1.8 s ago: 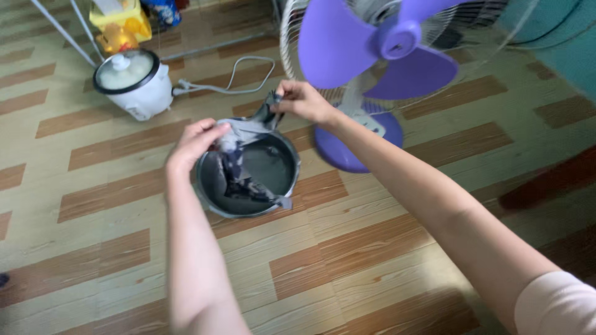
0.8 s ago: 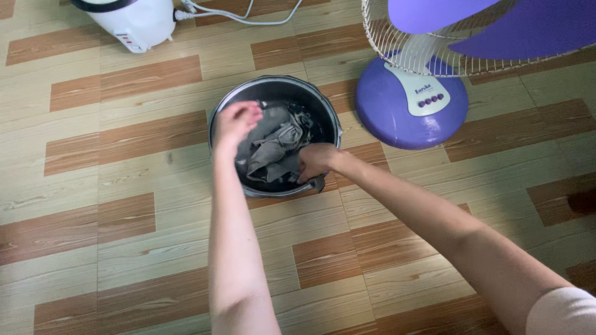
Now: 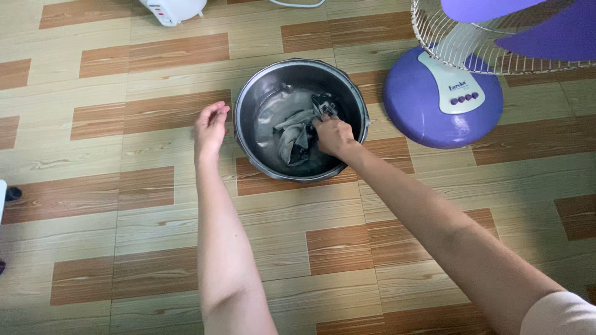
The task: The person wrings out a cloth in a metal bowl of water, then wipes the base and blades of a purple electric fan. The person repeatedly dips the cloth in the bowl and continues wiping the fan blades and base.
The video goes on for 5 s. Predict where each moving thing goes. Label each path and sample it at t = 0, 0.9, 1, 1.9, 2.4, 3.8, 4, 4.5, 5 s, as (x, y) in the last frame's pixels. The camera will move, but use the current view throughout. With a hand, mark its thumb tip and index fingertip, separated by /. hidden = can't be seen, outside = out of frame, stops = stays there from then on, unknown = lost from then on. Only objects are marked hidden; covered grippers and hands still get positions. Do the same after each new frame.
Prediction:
grey and black patterned cloth: (302, 132) (302, 130) (304, 132) (322, 140) (325, 141) (327, 127) (322, 129) (321, 139) (324, 138)
left hand: (225, 110)/(223, 104) (243, 88)/(263, 99) (241, 80)/(252, 107) (317, 148)/(309, 124) (319, 141)/(305, 119) (312, 99)/(311, 102) (309, 111)/(305, 108) (319, 158)/(311, 126) (316, 141)/(316, 134)
right hand: (322, 139)/(317, 124) (327, 142)/(315, 131) (327, 145)/(314, 134) (334, 124)/(331, 106) (325, 147)/(324, 125) (332, 81)/(336, 84) (337, 108)/(344, 95) (331, 158)/(314, 125) (331, 159)/(315, 126)

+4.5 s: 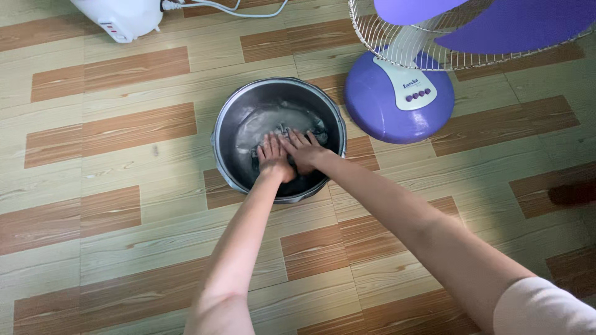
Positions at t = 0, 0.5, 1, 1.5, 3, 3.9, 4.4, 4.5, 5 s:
grey and black patterned cloth: (290, 149) (293, 148) (280, 152) (297, 142) (288, 159) (277, 112) (298, 152) stops
left hand: (290, 168)/(278, 137) (285, 152)/(284, 144) (270, 142)/(272, 141) (296, 148)/(289, 147) (281, 149)/(277, 134) (272, 168)/(264, 150) (257, 132)/(262, 121) (257, 145)/(268, 129) (268, 161)/(271, 128)
right hand: (301, 168)/(281, 136) (301, 168)/(283, 137) (281, 156)/(275, 133) (298, 111)/(299, 117) (288, 150)/(284, 127) (291, 71)/(295, 66) (296, 128)/(298, 105) (306, 139)/(306, 119) (301, 133)/(300, 132)

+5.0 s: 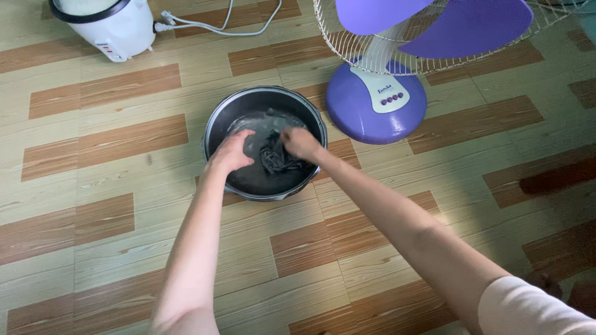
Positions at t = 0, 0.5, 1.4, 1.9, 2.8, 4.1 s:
grey and black patterned cloth: (278, 154) (271, 132) (267, 116) (272, 128) (270, 143) (285, 142)
left hand: (251, 164)/(253, 132) (259, 139)/(257, 127) (246, 106)/(252, 109) (258, 118)/(271, 125) (270, 136)/(268, 139) (283, 137)/(280, 139)
right hand: (282, 137)/(281, 136) (280, 80)/(281, 87) (273, 102)/(271, 104) (274, 105)/(272, 105) (277, 132)/(269, 133) (275, 133)/(264, 138)

